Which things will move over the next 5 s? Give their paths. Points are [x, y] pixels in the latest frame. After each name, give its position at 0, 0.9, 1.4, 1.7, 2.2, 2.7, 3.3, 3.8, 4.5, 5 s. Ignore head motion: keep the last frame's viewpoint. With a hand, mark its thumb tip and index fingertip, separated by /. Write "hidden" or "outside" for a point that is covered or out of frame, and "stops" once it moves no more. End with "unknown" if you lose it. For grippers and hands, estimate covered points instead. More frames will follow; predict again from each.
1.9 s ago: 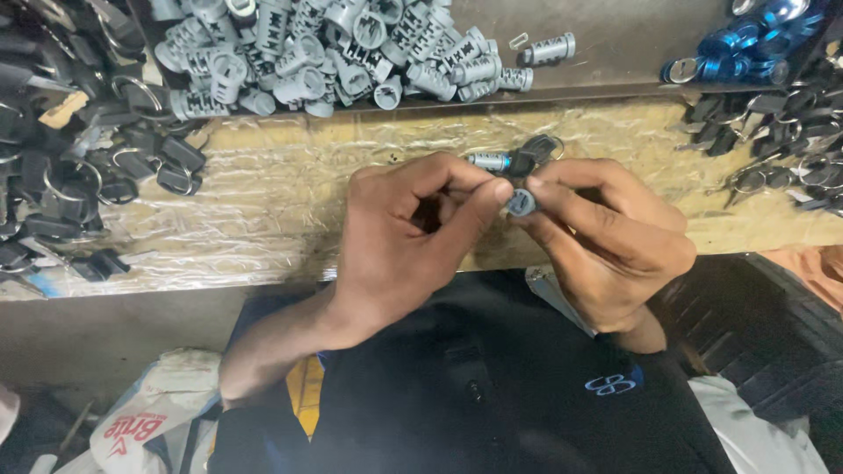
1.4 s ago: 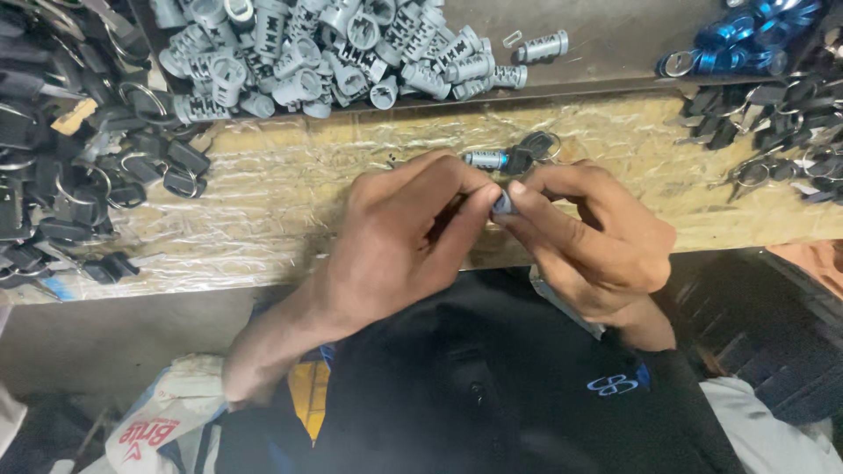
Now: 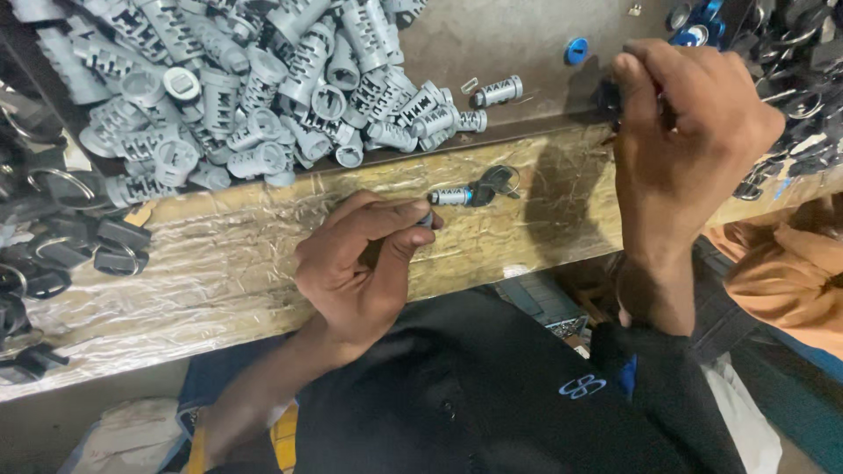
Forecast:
grey lock cylinder: [425, 220] [455, 305] [408, 251] [405, 252] [409, 256] [404, 247] hidden hidden hidden hidden
lock cylinder with blue cap and black keys: [472, 195] [472, 195] [472, 195] [480, 196] [491, 258] [473, 270] [453, 280] hidden hidden hidden
blue lock cap: [576, 51] [465, 190] [416, 250] [415, 251] [419, 250] [412, 238] hidden hidden hidden hidden
left hand: [416, 220]/[413, 209] [456, 289]/[463, 260] [416, 254]/[423, 238] [417, 250]/[421, 232] [431, 270]/[429, 243] [418, 253]/[418, 233] [428, 274]/[453, 259] [440, 230]/[442, 220] [437, 199]/[436, 199] [411, 214]/[422, 199]
right hand: [611, 78]/[618, 57] [463, 305]/[476, 280] [500, 208]/[504, 175] [501, 216]/[518, 180] [479, 268]/[500, 227] [474, 259]/[490, 242] [494, 264]/[492, 239] outside [629, 36]/[631, 17] [540, 85]/[552, 91]

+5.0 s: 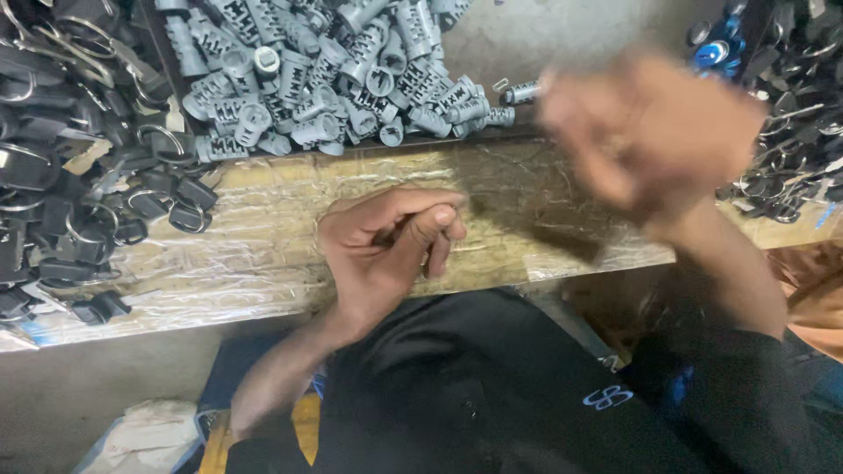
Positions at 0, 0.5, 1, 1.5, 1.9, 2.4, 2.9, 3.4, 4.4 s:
tiny metal lock shutter piece: hidden hidden [495, 250] [498, 235] [485, 221] [480, 224] [475, 226] [471, 229] hidden
left hand: [443, 212]/[455, 198] [452, 223]/[462, 229] [478, 245]/[481, 245] [485, 235]/[484, 229] [468, 219]/[470, 218] [429, 213]/[426, 214] [423, 201]/[423, 205] [453, 227]/[472, 228] [448, 217]/[452, 221]
right hand: [570, 101]/[581, 108] outside [508, 251]/[507, 246] [502, 229]/[509, 223] [494, 220]/[501, 215] unknown

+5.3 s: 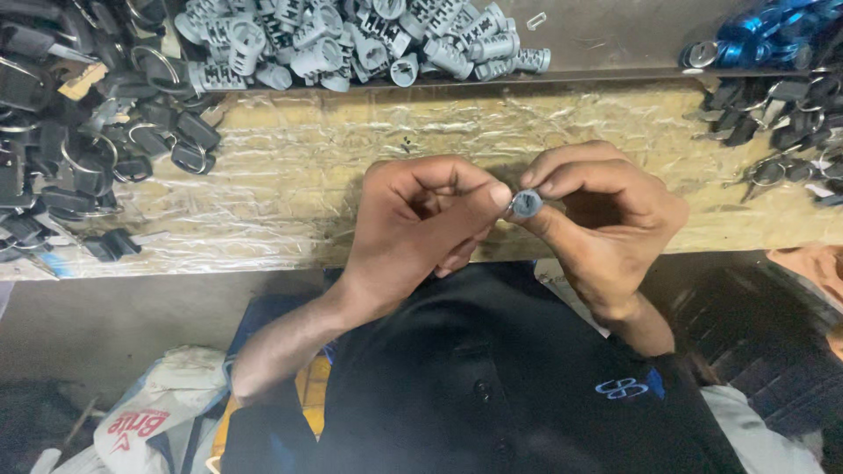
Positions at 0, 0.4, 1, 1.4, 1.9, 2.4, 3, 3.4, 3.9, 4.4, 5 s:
grey lock cylinder: [526, 204] [517, 197] [506, 208] [466, 181] [480, 174] [515, 221] [532, 219] [479, 206] [503, 221] [466, 215] [476, 191]
blue lock cap: hidden hidden hidden hidden outside [518, 219] [524, 221] [486, 210] [511, 227] [474, 215] [489, 192]
black keys on a ring: hidden hidden hidden hidden hidden hidden hidden [728, 135] [618, 214] [543, 218] [619, 171]
black keys on a ring: hidden hidden hidden hidden hidden hidden hidden hidden [623, 166] [641, 183] hidden
left hand: [492, 196]/[498, 213] [491, 191]/[486, 193] [491, 207]/[480, 194] [453, 187]/[458, 174] [467, 177]/[478, 165] [486, 218]/[501, 209] [519, 214]/[538, 206] [465, 202]/[481, 190] [501, 223]/[513, 211] [468, 223]/[481, 213] [552, 196]/[601, 181]
right hand: [525, 205]/[543, 193] [519, 204]/[537, 190] [498, 223]/[544, 193] [817, 48]/[830, 46] [725, 14]/outside [528, 227]/[538, 212] [550, 230]/[554, 226] [717, 144]/[744, 147] [623, 215]/[631, 202] [521, 228]/[541, 221] [682, 155]/[690, 147]

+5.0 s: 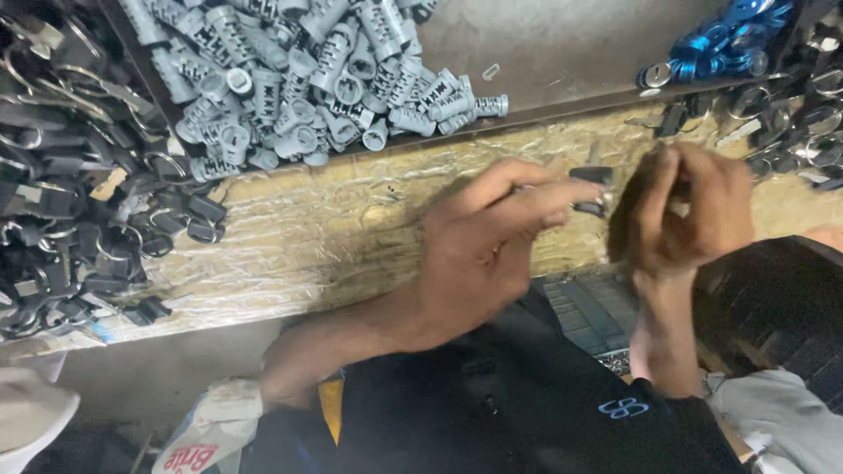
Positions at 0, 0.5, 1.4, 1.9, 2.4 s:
grey lock cylinder: [460, 221] [464, 200] stops
blue lock cap: [475, 219] [485, 199] stops
black keys on a ring: [590, 191] [507, 189] stops
left hand: [535, 215]/[576, 200] [439, 224]/[455, 201] [499, 192]/[501, 178] [467, 194]/[477, 199] [444, 203]/[443, 193]
right hand: [667, 154]/[673, 146] outside unknown

